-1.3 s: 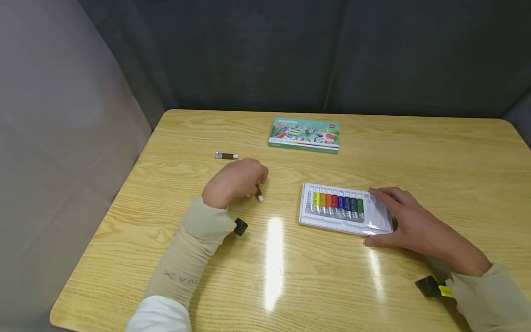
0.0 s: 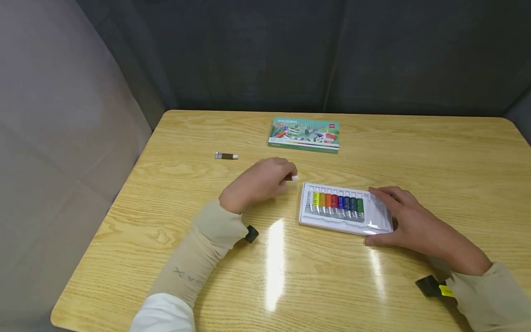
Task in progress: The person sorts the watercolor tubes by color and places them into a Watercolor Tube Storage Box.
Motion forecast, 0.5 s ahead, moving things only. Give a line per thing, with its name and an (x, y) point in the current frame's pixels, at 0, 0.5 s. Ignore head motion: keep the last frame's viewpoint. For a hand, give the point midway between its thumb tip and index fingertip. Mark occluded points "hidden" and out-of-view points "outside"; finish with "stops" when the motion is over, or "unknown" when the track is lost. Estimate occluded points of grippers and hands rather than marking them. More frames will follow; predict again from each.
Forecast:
left hand: (298, 180) (325, 183)

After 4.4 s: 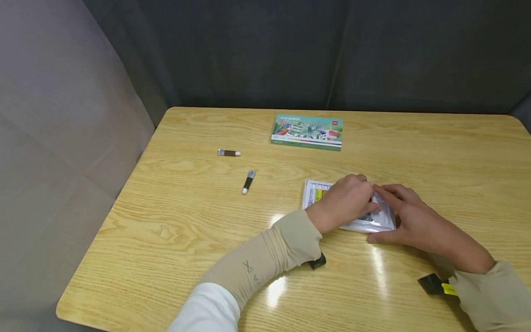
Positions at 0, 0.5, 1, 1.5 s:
left hand: (382, 203) (384, 203) (378, 205) (364, 182)

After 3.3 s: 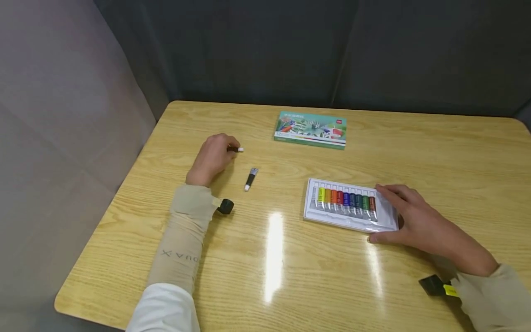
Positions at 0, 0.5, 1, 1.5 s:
dark brown paint tube: (233, 149) (239, 150) (239, 149) (258, 149)
left hand: (247, 151) (251, 151) (252, 152) (270, 150)

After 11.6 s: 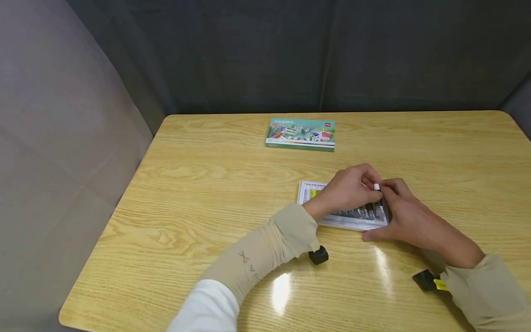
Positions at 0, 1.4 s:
left hand: (385, 189) (388, 201)

